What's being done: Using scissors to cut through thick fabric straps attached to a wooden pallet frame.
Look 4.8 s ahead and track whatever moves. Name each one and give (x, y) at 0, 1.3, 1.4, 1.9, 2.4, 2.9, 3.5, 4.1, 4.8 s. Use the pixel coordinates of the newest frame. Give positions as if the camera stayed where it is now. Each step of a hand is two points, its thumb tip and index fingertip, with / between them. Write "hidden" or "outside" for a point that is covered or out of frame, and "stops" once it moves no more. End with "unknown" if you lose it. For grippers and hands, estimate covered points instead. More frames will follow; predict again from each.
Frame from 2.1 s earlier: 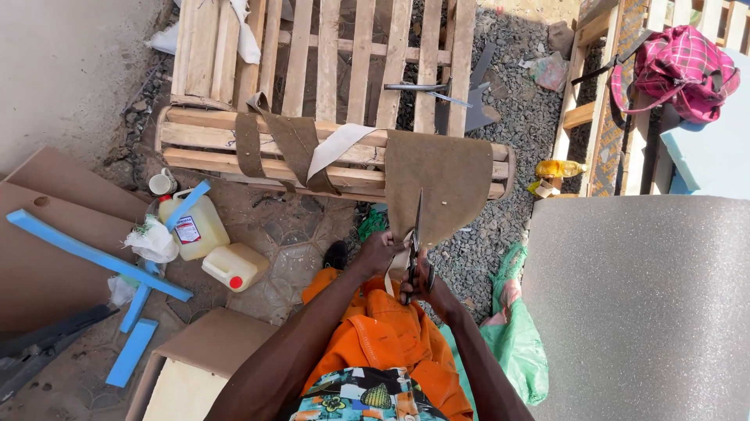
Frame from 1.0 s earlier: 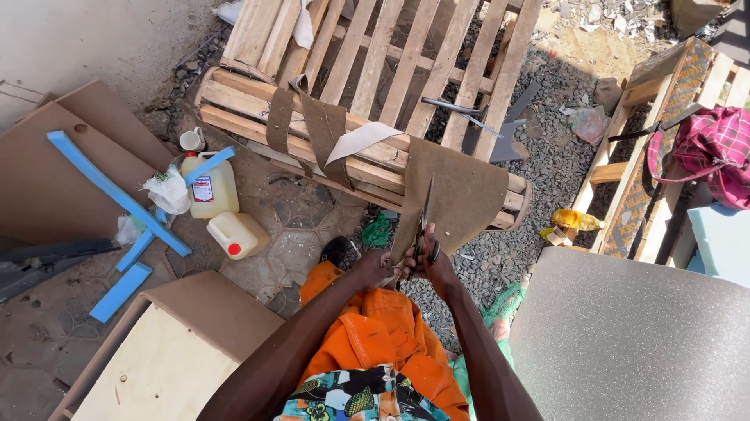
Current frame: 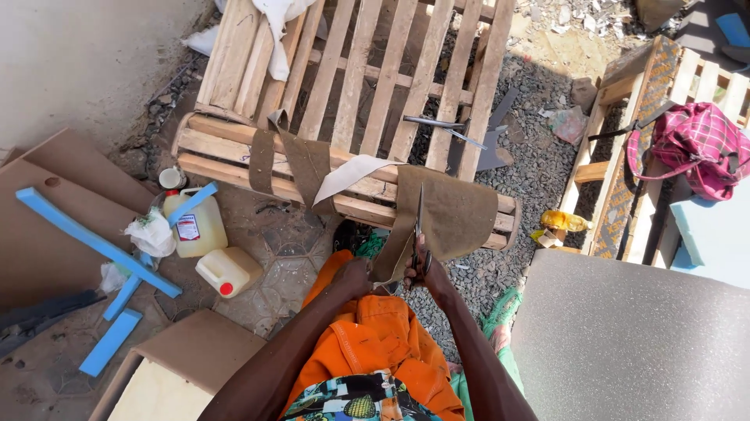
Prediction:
large black-handled scissors: (420, 236) (410, 222) (411, 220) (407, 214) (407, 212) (409, 208) (407, 198) (411, 173) (418, 154)
wide brown fabric piece: (445, 215) (445, 201) (444, 201) (442, 205) (442, 202) (441, 201) (440, 200) (438, 185) (435, 175)
long brown fabric strip: hidden hidden hidden hidden hidden hidden hidden (391, 191) (386, 176)
left hand: (379, 280)/(372, 258) (407, 212)/(405, 206) (406, 215)/(404, 209) (397, 218)/(396, 211) (398, 218)/(398, 219) (401, 217)/(394, 224) (392, 227)/(393, 224) (385, 225)/(379, 227) (366, 216)/(362, 205)
right hand: (422, 234)/(406, 264) (412, 226)/(393, 254) (413, 225)/(394, 253) (408, 217)/(392, 245) (406, 216)/(389, 244) (409, 208)/(394, 238) (409, 200)/(394, 229) (410, 178)/(400, 206) (420, 154)/(407, 184)

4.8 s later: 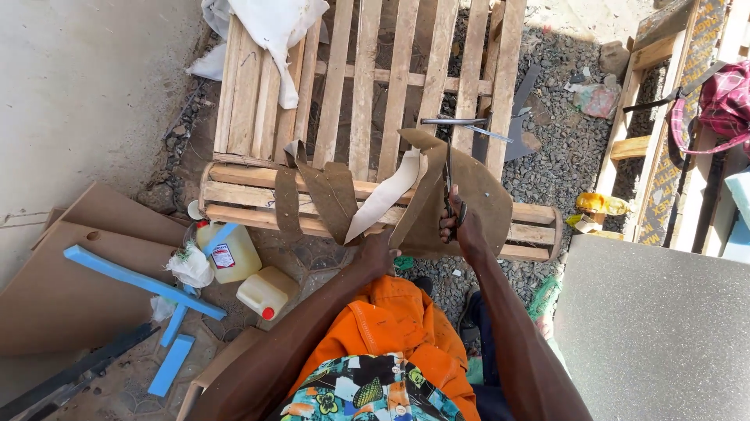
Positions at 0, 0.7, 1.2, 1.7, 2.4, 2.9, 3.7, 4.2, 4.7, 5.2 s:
large black-handled scissors: (449, 187) (444, 169) (444, 154) (444, 146) (452, 136) (424, 177) (423, 153) (435, 130) (444, 95) (486, 116)
wide brown fabric piece: (466, 199) (458, 208) (455, 206) (452, 198) (444, 198) (452, 204) (437, 205) (437, 208) (442, 191) (448, 217)
long brown fabric strip: (415, 205) (388, 184) (384, 180) (367, 181) (354, 174) (377, 193) (373, 185) (370, 184) (370, 176) (342, 146)
left hand: (399, 250)/(393, 237) (345, 240)/(341, 248) (345, 264)/(338, 277) (332, 267)/(325, 284) (317, 273)/(301, 277) (414, 134)/(395, 134) (404, 135)/(403, 143) (405, 131)/(402, 139) (402, 130)/(410, 134) (358, 65)/(352, 77)
right hand: (451, 189)/(440, 218) (446, 178)/(432, 205) (454, 155)/(416, 188) (463, 130)/(424, 169) (458, 142)/(441, 177) (427, 195)/(418, 221) (433, 166)/(419, 197) (447, 140)/(417, 174) (459, 102)/(439, 141) (503, 133)/(466, 162)

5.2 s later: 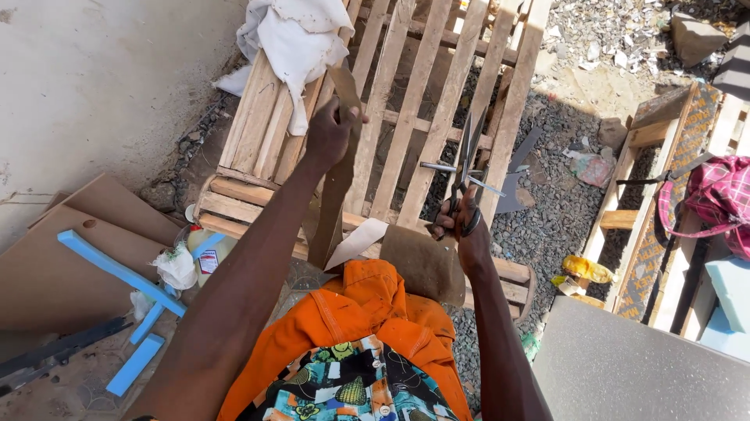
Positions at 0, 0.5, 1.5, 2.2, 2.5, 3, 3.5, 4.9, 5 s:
large black-handled scissors: (463, 173) (473, 291) (495, 380) (484, 383) (568, 317) (563, 316) (550, 355) outside outside
wide brown fabric piece: (422, 263) (422, 263) (421, 314) (421, 325) (460, 291) (458, 311) (460, 348) (455, 379) (454, 376)
long brown fabric strip: (337, 175) (317, 221) stops
left hand: (357, 110)/(351, 119) (381, 292)/(367, 302) (417, 388)/(404, 375) (408, 300)/(409, 292) (453, 262)/(455, 213) (433, 293)/(435, 296) (432, 400)/(426, 377) outside outside
right hand: (475, 191)/(441, 211) (473, 308)/(445, 319) (470, 393)/(464, 402) (444, 409)/(455, 408) (509, 330)/(524, 332) (520, 319)/(532, 326) (505, 358)/(517, 363) outside outside

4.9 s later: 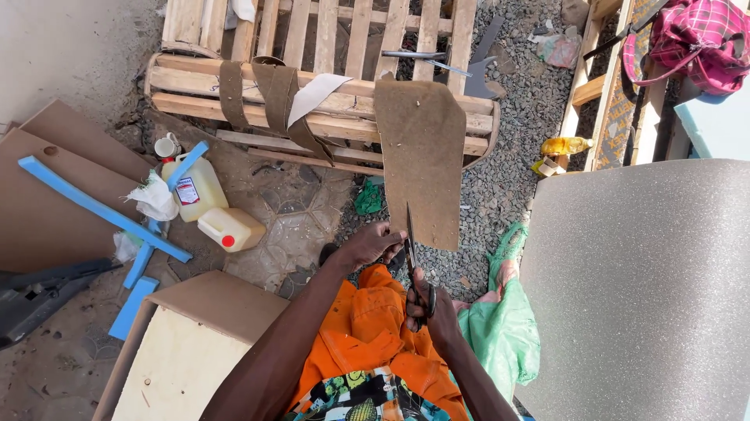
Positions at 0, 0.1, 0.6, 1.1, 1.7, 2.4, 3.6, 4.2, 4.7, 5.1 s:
large black-handled scissors: (412, 264) (411, 261) (407, 257) (401, 249) (408, 227) (406, 199) (391, 180) (388, 181) (388, 166) (388, 159)
wide brown fabric piece: (422, 161) (421, 161) (421, 152) (416, 149) (418, 142) (413, 136) (405, 114) (405, 126) (406, 132) (401, 126)
left hand: (407, 234)/(400, 239) (406, 237)/(399, 242) (397, 242)/(398, 244) (390, 238)/(395, 240) (389, 241)/(391, 250) (385, 252)/(383, 260) (369, 191)/(358, 173) (376, 170)/(382, 169) (379, 173)/(376, 172) (379, 176)/(374, 186)
right hand: (417, 273)/(410, 304) (421, 272)/(403, 302) (417, 262)/(397, 295) (411, 251)/(395, 283) (414, 222)/(405, 257) (407, 203)/(404, 235) (391, 188)/(388, 218) (388, 190)/(384, 218) (388, 175)/(384, 207) (384, 163)/(385, 196)

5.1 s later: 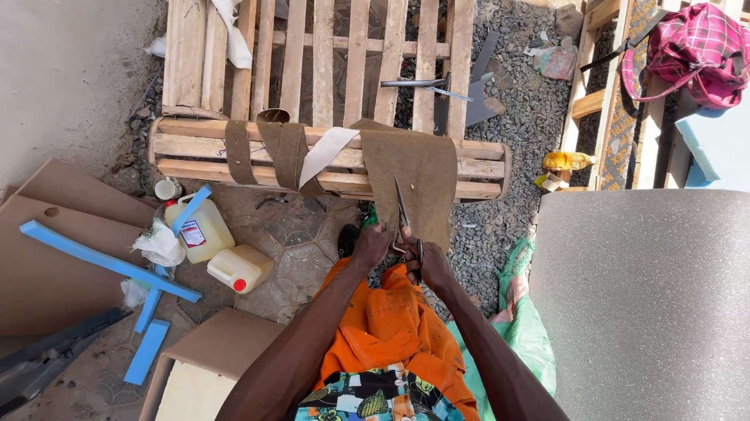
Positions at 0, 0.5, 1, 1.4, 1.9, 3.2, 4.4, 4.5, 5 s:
large black-handled scissors: (405, 226) (400, 213) (398, 193) (392, 186) (387, 168) (383, 158) (352, 97) (352, 93) (344, 91)
wide brown fabric piece: (412, 181) (414, 181) (418, 178) (415, 180) (410, 180) (408, 156) (375, 126) (369, 121) (372, 136)
long brown fabric strip: hidden hidden (384, 213) (380, 207) (374, 196) (365, 154) (341, 107) (336, 99) (331, 108)
left hand: (395, 234)/(390, 245) (389, 240)/(387, 252) (384, 251)/(371, 262) (378, 260)/(364, 265) (369, 262)/(360, 269) (376, 139)/(371, 152) (353, 123)/(348, 122) (351, 121)/(348, 122) (345, 135)/(341, 139)
right hand: (403, 233)/(405, 261) (398, 218)/(396, 248) (393, 199)/(390, 231) (389, 182)/(390, 215) (380, 164)/(388, 196) (383, 169)/(378, 201) (356, 92)/(351, 139) (355, 88)/(353, 133) (343, 93)/(354, 129)

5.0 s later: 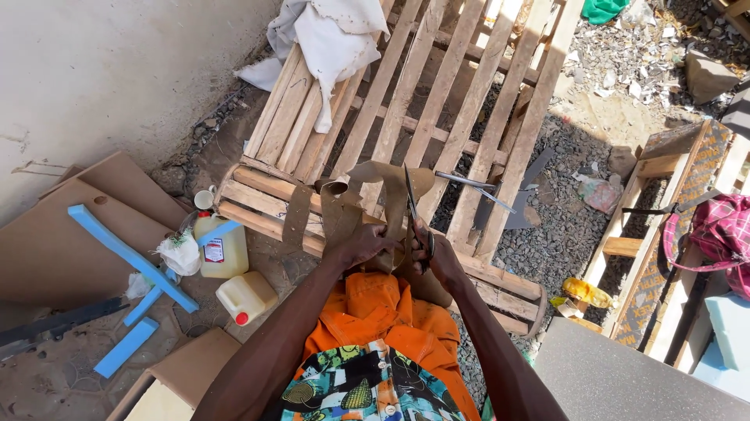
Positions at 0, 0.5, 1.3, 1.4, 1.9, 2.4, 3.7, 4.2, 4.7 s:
large black-handled scissors: (414, 215) (404, 230) (424, 198) (425, 197) (425, 180) (433, 170) (409, 201) (419, 187) (447, 173)
wide brown fabric piece: (422, 251) (395, 245) (421, 254) (421, 256) (424, 259) (425, 254) (408, 261) stops
long brown fabric strip: (394, 216) (373, 210) (403, 194) (405, 194) (405, 188) (404, 186) (387, 202) (392, 208) (393, 208)
left hand: (399, 247)/(393, 245) (398, 211)/(392, 216) (401, 199)/(406, 199) (399, 200)/(405, 200) (392, 213)/(399, 213) (390, 224)/(395, 224) (395, 199)/(400, 204) (397, 214)/(400, 219) (402, 211)/(403, 222)
right hand: (414, 220)/(411, 248) (405, 245)/(400, 271) (433, 210)/(412, 237) (435, 207)/(412, 235) (443, 184)/(413, 217) (439, 184)/(422, 209) (415, 216)/(403, 245) (426, 199)/(409, 232) (455, 189)/(435, 213)

